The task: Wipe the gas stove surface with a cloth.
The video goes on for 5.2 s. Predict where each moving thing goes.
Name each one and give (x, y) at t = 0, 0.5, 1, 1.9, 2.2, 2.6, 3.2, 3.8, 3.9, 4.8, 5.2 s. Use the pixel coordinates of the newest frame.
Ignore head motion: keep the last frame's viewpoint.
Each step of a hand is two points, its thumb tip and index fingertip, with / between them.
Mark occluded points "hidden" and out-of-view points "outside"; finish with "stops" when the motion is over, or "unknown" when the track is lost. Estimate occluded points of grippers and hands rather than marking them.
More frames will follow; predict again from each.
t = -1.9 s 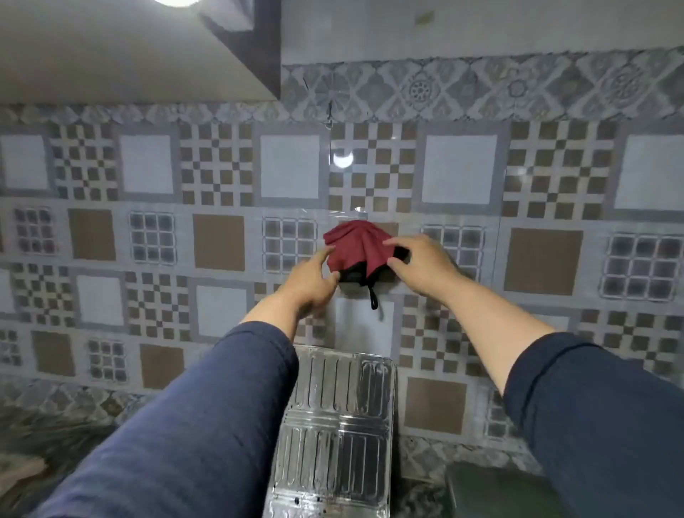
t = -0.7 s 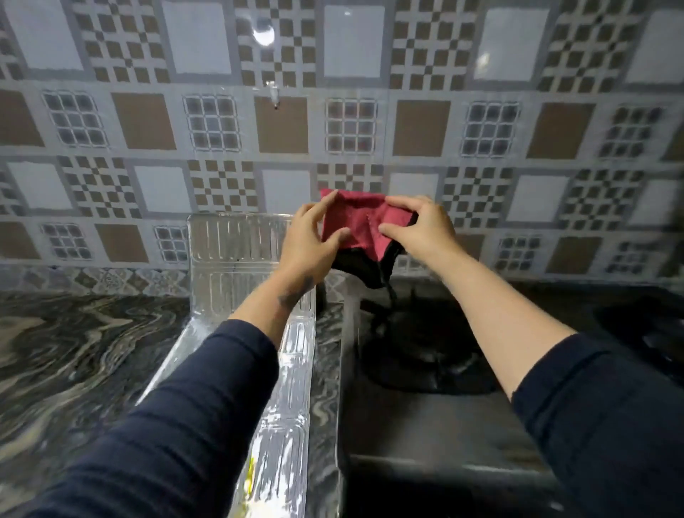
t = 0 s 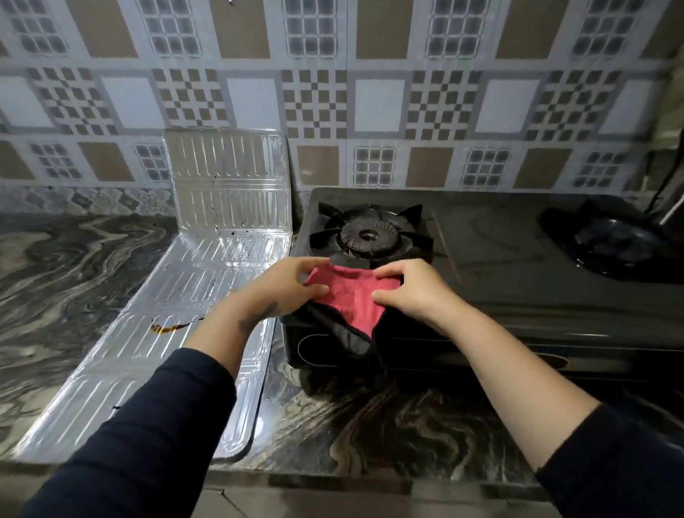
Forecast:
red and black cloth: (348, 299) (351, 289) (387, 299) (474, 262) (465, 234) (472, 243) (454, 216) (460, 221) (462, 222) (363, 194) (318, 194)
left hand: (326, 287)/(330, 258) (299, 259)/(311, 248) (370, 255)/(374, 241) (399, 232)/(380, 208) (398, 230)/(372, 208) (394, 217)/(360, 198) (369, 211)/(336, 193) (365, 212)/(334, 192) (366, 214)/(335, 193) (366, 206)/(338, 182) (367, 205)/(337, 183)
right hand: (368, 295)/(370, 273) (294, 298)/(302, 269) (338, 306)/(348, 274) (442, 251)/(434, 234) (435, 223)/(427, 212) (442, 240)/(430, 223) (426, 210)/(415, 198) (431, 216)/(428, 203) (432, 223)/(425, 206) (357, 202)/(345, 185) (315, 202)/(305, 185)

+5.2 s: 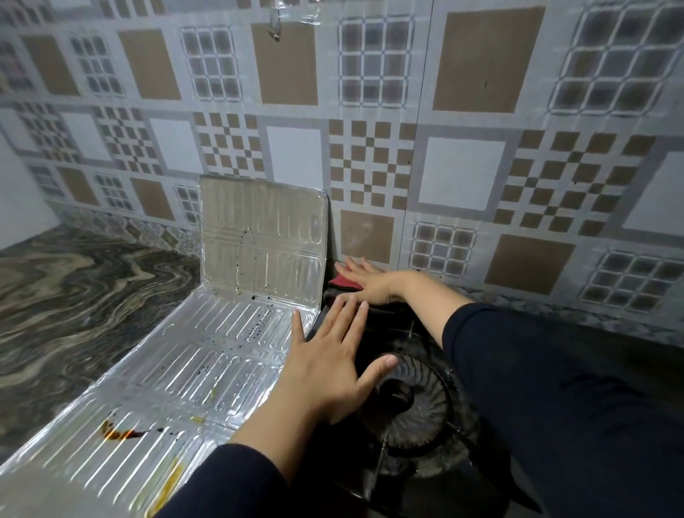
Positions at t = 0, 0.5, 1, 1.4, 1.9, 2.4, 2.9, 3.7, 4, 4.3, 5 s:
red and black cloth: (348, 284) (376, 285) (409, 291) (525, 345) outside outside outside hidden outside outside outside
left hand: (398, 355)/(365, 292) (389, 355)/(359, 291) (377, 342)/(359, 292) (385, 346)/(361, 297) (425, 361)/(398, 309) outside/(620, 493) outside/(598, 497) outside/(601, 494) outside/(601, 499) outside/(602, 501) (598, 404)/(567, 352)
right hand: (339, 298)/(335, 266) (377, 304)/(361, 285) (413, 307)/(399, 278) (499, 357)/(493, 322) outside/(536, 477) outside outside outside outside outside (637, 433)/(639, 387)

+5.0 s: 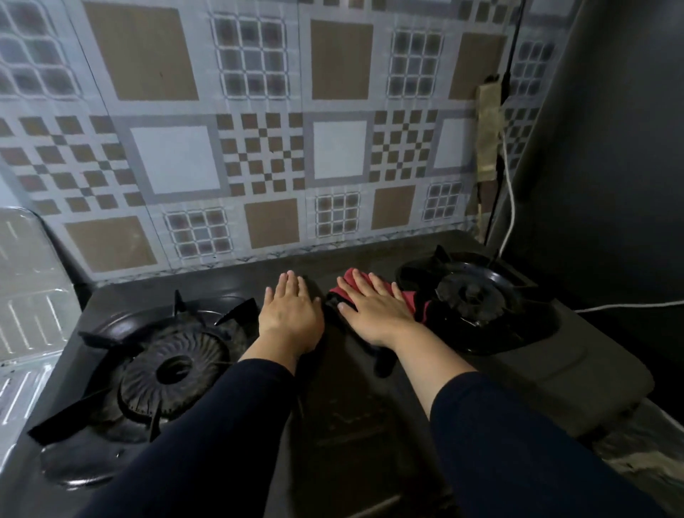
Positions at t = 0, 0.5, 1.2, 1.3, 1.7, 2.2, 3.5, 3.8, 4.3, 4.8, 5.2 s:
red and black cloth: (376, 302) (325, 259) (350, 262) (358, 255) (430, 235) (420, 236) (546, 392) (577, 341) (570, 321) (520, 279) (483, 251)
left hand: (317, 295)/(298, 272) (315, 294)/(294, 270) (321, 280)/(305, 257) (324, 274)/(307, 254) (330, 271)/(311, 249) (330, 272)/(311, 251) (437, 319)/(410, 286) (452, 309)/(398, 269) (457, 310)/(402, 268) (462, 307)/(414, 262) (463, 305)/(415, 260)
right hand: (338, 301)/(338, 275) (291, 264)/(284, 249) (329, 271)/(325, 253) (337, 259)/(342, 242) (400, 229)/(430, 228) (386, 233)/(421, 224) (540, 393)/(539, 357) (569, 341)/(571, 316) (556, 305)/(541, 287) (501, 267)/(495, 260) (490, 259)/(459, 232)

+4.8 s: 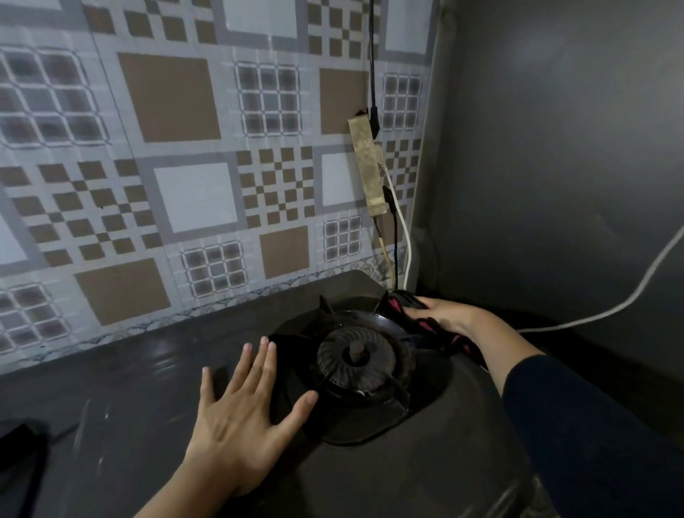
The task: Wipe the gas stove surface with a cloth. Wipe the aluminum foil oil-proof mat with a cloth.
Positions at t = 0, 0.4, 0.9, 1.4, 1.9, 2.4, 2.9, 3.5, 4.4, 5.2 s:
red and black cloth: (419, 320) (381, 291) (389, 295) (493, 397) (442, 481) outside hidden hidden hidden hidden
left hand: (305, 401)/(271, 330) (308, 396)/(276, 327) (309, 398)/(276, 327) (311, 389)/(274, 334) (291, 412)/(251, 353) outside unknown
right hand: (395, 311)/(394, 300) (390, 300)/(354, 274) (388, 296)/(378, 284) (462, 362)/(453, 333) (387, 474)/(392, 416) outside/(76, 459) unknown

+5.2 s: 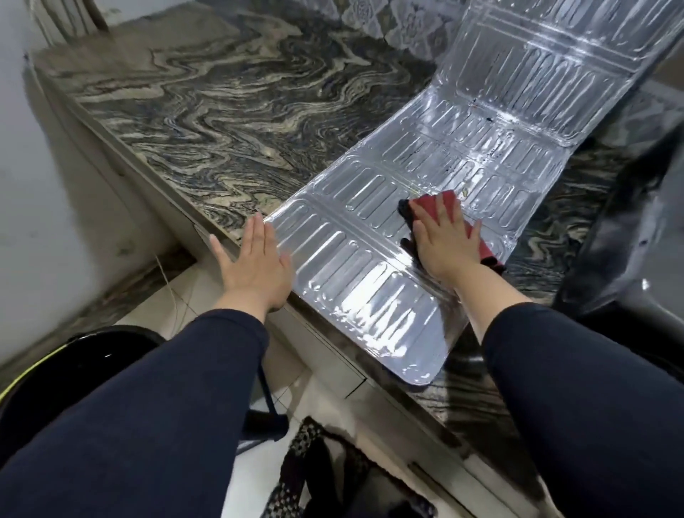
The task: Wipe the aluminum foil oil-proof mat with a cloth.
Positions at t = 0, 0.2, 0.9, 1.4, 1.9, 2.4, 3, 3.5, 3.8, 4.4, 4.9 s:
red and black cloth: (445, 226) (393, 242) (456, 195) (360, 231) (383, 178) (332, 197) (386, 166) (454, 207) (402, 226) (459, 173) (477, 155)
ribbed aluminum foil mat: (438, 192) (398, 202) (396, 219) (393, 214) (374, 223) (346, 254) (336, 265) (339, 271) (284, 287) (259, 271) (263, 248)
left hand: (280, 249)/(264, 219) (261, 227)/(241, 197) (292, 217)/(268, 193) (293, 218)/(269, 192) (281, 215)/(256, 184) (285, 196)/(271, 169) (287, 195)/(271, 168) (284, 197)/(271, 169) (299, 185)/(286, 154) (324, 180)/(308, 157) (323, 179)/(309, 154)
right hand: (417, 220)/(414, 200) (368, 237)/(370, 210) (437, 187)/(438, 170) (330, 228)/(323, 205) (362, 173)/(362, 153) (304, 196)/(293, 176) (365, 158)/(363, 141) (429, 202)/(430, 183) (373, 219)/(377, 193) (444, 171)/(449, 154) (461, 148)/(472, 135)

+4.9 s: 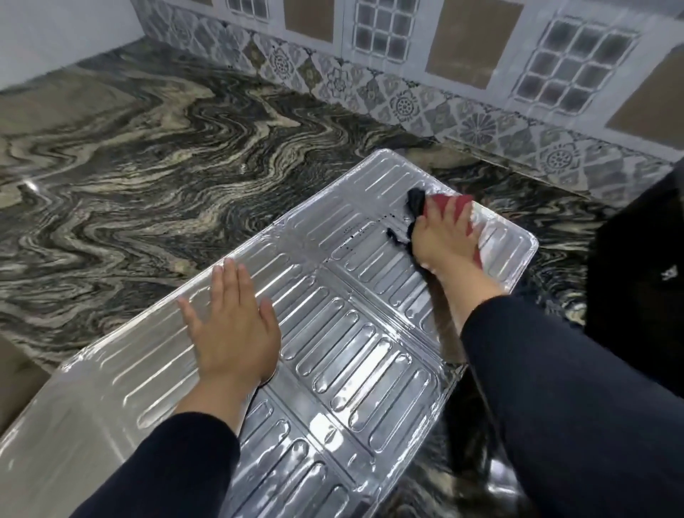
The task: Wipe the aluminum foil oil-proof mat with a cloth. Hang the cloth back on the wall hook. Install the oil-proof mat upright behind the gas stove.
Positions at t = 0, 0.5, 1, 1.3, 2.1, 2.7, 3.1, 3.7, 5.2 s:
red and black cloth: (442, 222) (335, 232) (369, 204) (453, 225) (364, 339) (567, 114) outside outside hidden
ribbed aluminum foil mat: (182, 422) (178, 425) (177, 429) (179, 415) (196, 407) (196, 407) (196, 407) hidden (302, 382)
left hand: (259, 295)/(236, 259) (257, 293)/(234, 258) (256, 295)/(233, 259) (259, 296)/(235, 262) (315, 287)/(304, 269) (505, 54)/(535, 28) outside outside (156, 354)/(154, 320)
right hand: (423, 218)/(432, 198) (318, 233)/(308, 212) (342, 199)/(348, 180) (438, 227)/(445, 206) (411, 317)/(417, 303) (639, 55)/(659, 43) outside outside (193, 326)/(181, 315)

